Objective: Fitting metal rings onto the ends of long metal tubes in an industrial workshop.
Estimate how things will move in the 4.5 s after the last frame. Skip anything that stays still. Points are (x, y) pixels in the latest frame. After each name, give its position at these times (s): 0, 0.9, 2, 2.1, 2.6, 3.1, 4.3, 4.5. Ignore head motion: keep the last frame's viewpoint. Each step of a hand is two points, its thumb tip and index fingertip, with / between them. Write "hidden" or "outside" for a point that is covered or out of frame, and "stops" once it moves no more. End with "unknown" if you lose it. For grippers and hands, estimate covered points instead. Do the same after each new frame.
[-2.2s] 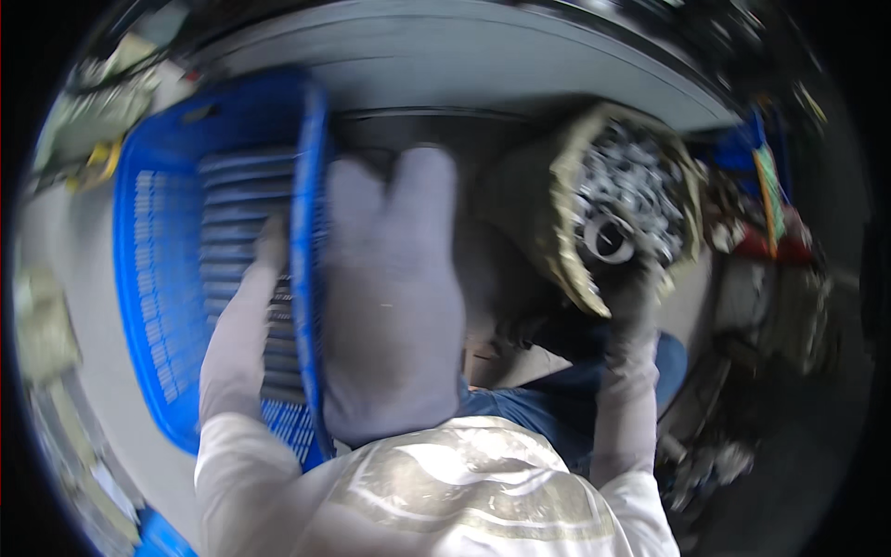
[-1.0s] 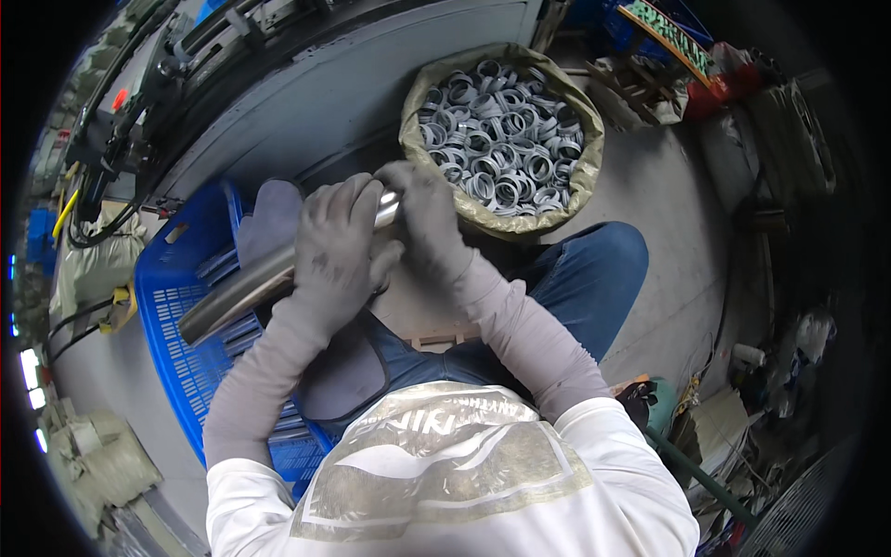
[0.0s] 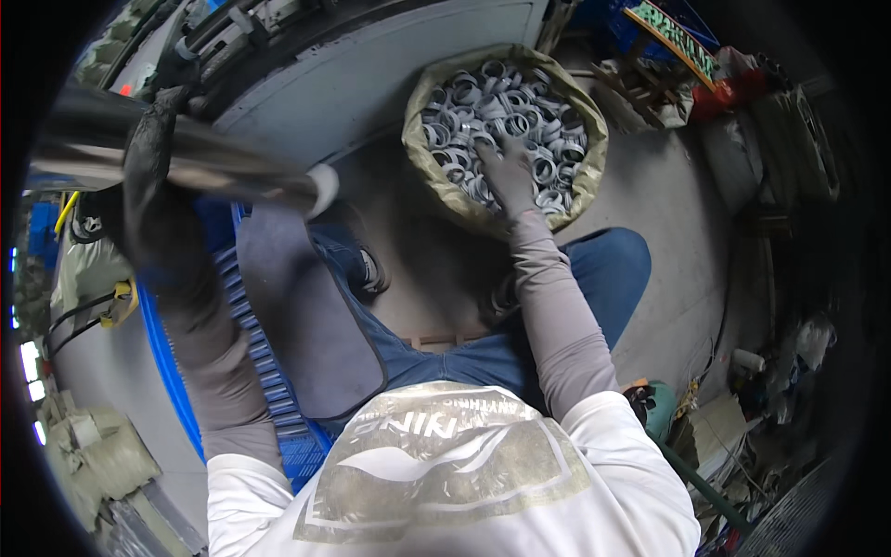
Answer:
long shiny metal tube: (167, 150) (320, 249) (308, 234) (315, 230) (275, 168) outside hidden hidden
gray metal ring: (322, 188) (210, 326) (211, 335) (215, 326) (170, 276) hidden hidden hidden
gray metal ring: hidden (436, 183) (405, 150) (419, 148) (403, 83) hidden hidden hidden
gray metal ring: hidden hidden hidden hidden hidden (518, 145) (543, 147) (529, 163)
left hand: (177, 143)/(181, 100) (344, 261)/(330, 229) (307, 262)/(289, 214) (312, 258)/(296, 211) (276, 193)/(263, 137) outside (324, 356)/(323, 352) (324, 366)/(320, 358)
right hand: (468, 153)/(479, 139) (418, 188)/(427, 151) (513, 151)/(528, 160) (516, 153)/(531, 159) (500, 152)/(512, 149) (515, 131)/(517, 119) (533, 158)/(530, 130) (527, 143)/(508, 138)

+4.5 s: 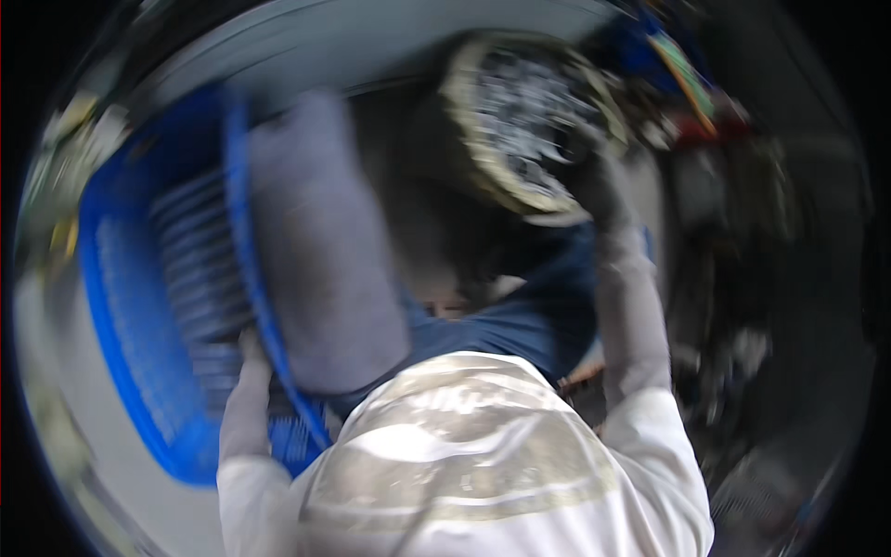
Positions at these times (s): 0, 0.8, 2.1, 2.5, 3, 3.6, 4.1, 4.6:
long shiny metal tube: hidden hidden (304, 210) (362, 101) (368, 145) (367, 172) stops
gray metal ring: (571, 143) (670, 399) hidden hidden (225, 244) (198, 266) (195, 265) (198, 258)
gray metal ring: hidden hidden hidden hidden hidden (552, 122) (527, 126) (528, 143)
left hand: (272, 330)/(267, 321) (198, 242)/(195, 221) (406, 186)/(413, 148) (332, 132)/(320, 84) (387, 166)/(396, 104) (396, 190)/(395, 132) (396, 195)/(399, 134) (400, 192)/(403, 132)
right hand: (576, 127)/(554, 116) (687, 400)/(677, 381) (418, 153)/(423, 129) (511, 109)/(487, 111) (513, 108)/(524, 106) (559, 123)/(537, 111) (552, 113)/(528, 99) (525, 154)/(510, 102)

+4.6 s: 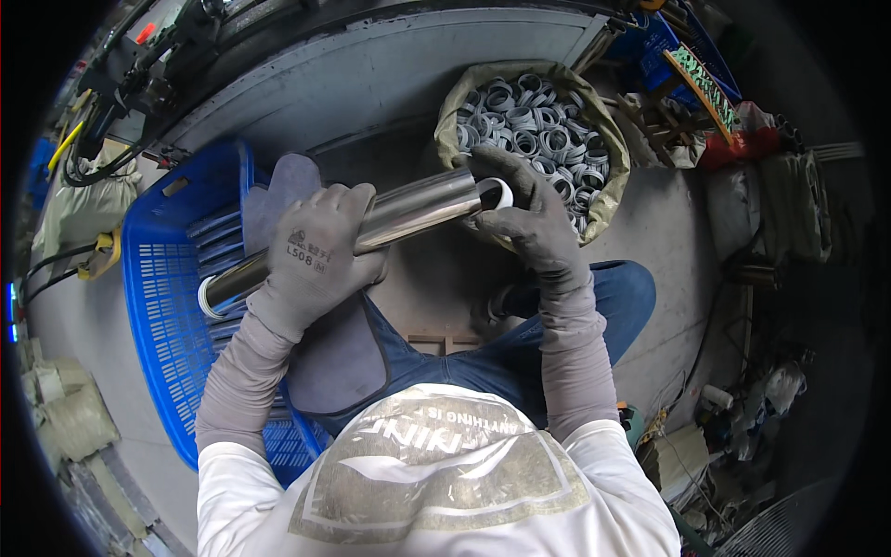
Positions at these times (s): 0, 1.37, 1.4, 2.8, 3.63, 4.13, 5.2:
long shiny metal tube: (341, 233) outside outside outside outside hidden hidden
gray metal ring: hidden (554, 155) (565, 160) (522, 161) (526, 157) (521, 157) (537, 171)
left hand: (370, 250)/(370, 196) outside outside outside outside outside (315, 400)/(306, 385)
right hand: (484, 209)/(481, 153) (552, 163)/(555, 152) (553, 168)/(557, 155) (526, 161)/(523, 156) (528, 157)/(523, 151) (528, 159)/(525, 150) (523, 185)/(526, 155)

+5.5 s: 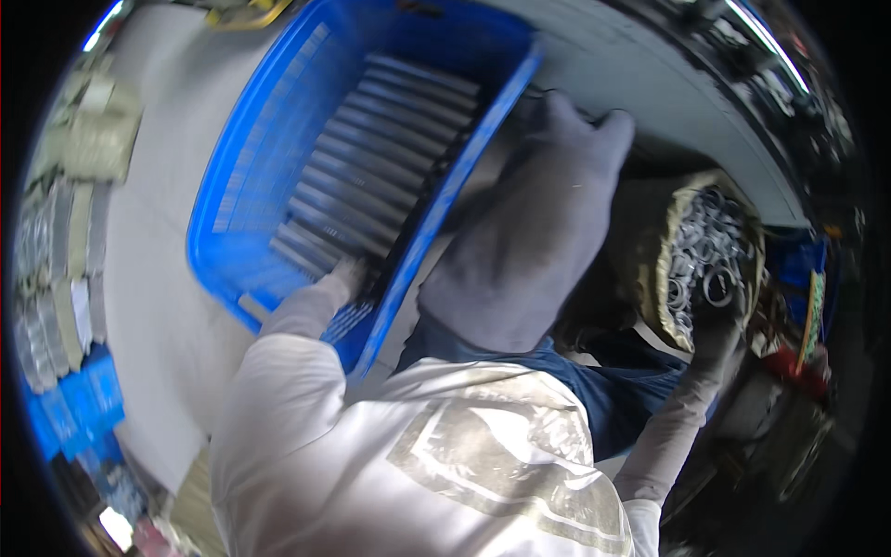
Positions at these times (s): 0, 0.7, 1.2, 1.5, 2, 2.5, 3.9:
long shiny metal tube: (323, 263) (326, 274) (448, 110) (742, 277) (736, 281) (741, 231) (760, 299)
gray metal ring: (718, 288) (692, 285) (686, 267) (691, 268) (690, 262) (689, 258) (518, 148)
left hand: (357, 276)/(360, 275) (360, 279)/(361, 269) (428, 124)/(441, 72) (613, 235)/(641, 208) (610, 246)/(640, 219) (650, 176)/(671, 155) (617, 252)/(650, 222)
right hand: (710, 283)/(716, 265) (688, 282)/(694, 268) (698, 262)/(688, 241) (709, 259)/(692, 229) (687, 248)/(676, 230) (687, 240)/(696, 227) (703, 262)/(710, 248)

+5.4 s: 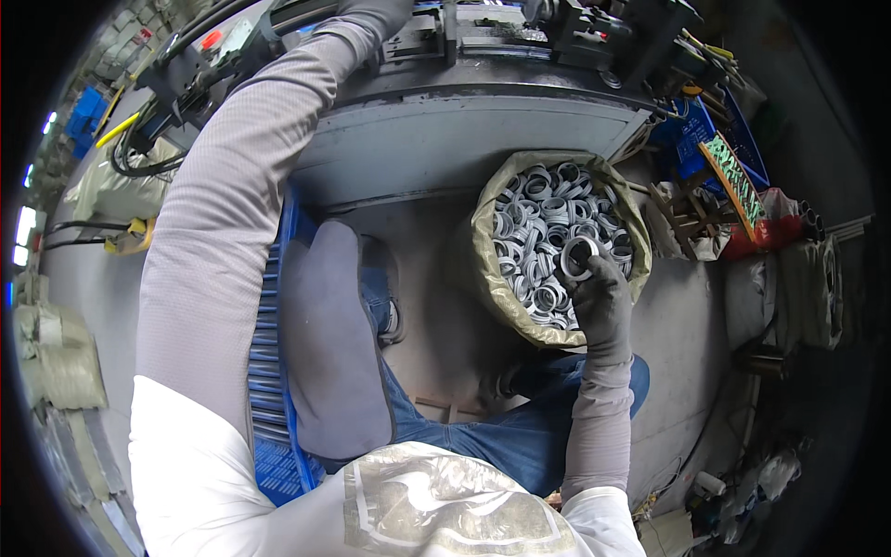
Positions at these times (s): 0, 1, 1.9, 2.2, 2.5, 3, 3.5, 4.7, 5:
long shiny metal tube: hidden (278, 412) (251, 333) (339, 323) (342, 326) (374, 254) (294, 144) (365, 309) (364, 308)
gray metal ring: (581, 258) (590, 256) (483, 292) (466, 302) (462, 307) hidden hidden (242, 358) (242, 357)
left hand: outside (283, 397)/(280, 388) (293, 334)/(289, 282) (413, 332)/(410, 290) (417, 333)/(419, 289) (404, 341)/(398, 293) (289, 213)/(281, 149) (391, 321)/(394, 265) (391, 321)/(394, 265)
right hand: (574, 268)/(579, 254) (601, 258)/(587, 242) (465, 295)/(471, 255) (460, 290)/(447, 269) (467, 285)/(446, 272) (499, 261)/(489, 244) (512, 226)/(522, 222) (557, 269)/(542, 253) (537, 285)/(533, 264)

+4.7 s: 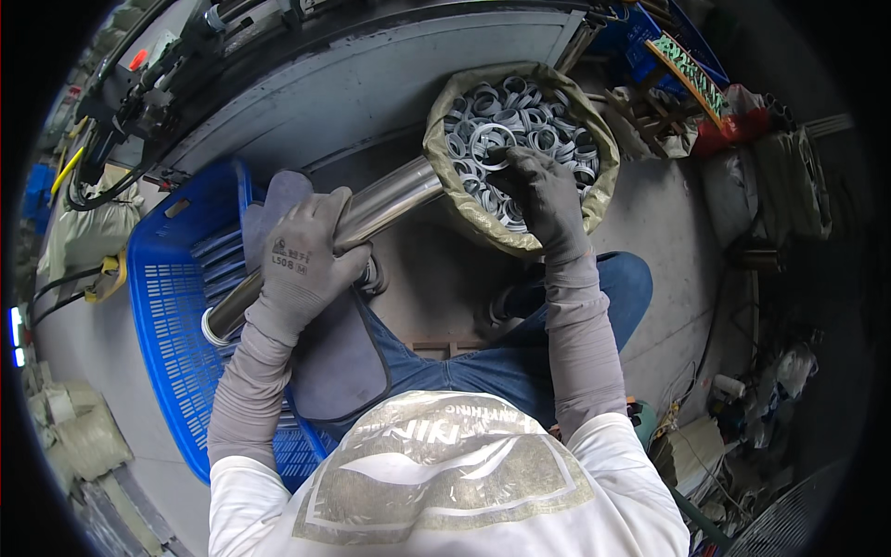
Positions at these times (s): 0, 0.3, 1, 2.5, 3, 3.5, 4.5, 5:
long shiny metal tube: (323, 240) (322, 239) (335, 240) outside outside hidden hidden hidden
long shiny metal tube: hidden hidden hidden hidden hidden (261, 375) (225, 296) (308, 265)
gray metal ring: (213, 327) (212, 326) (212, 315) (176, 57) (186, 41) hidden hidden hidden
gray metal ring: (493, 146) (483, 153) (470, 191) outside hidden hidden hidden hidden
gray metal ring: hidden hidden hidden (522, 156) (508, 161) (570, 141) (457, 200) (429, 217)
left hand: (355, 249)/(345, 192) (355, 249)/(345, 192) (368, 260)/(362, 199) outside outside (262, 352)/(252, 341) (256, 287)/(238, 244) (386, 260)/(376, 208)
right hand: (517, 162)/(499, 153) (497, 177)/(489, 161) (452, 194)/(455, 168) (519, 148)/(518, 132) (515, 170)/(511, 160) (570, 147)/(566, 127) (468, 156)/(433, 173) (419, 200)/(408, 184)

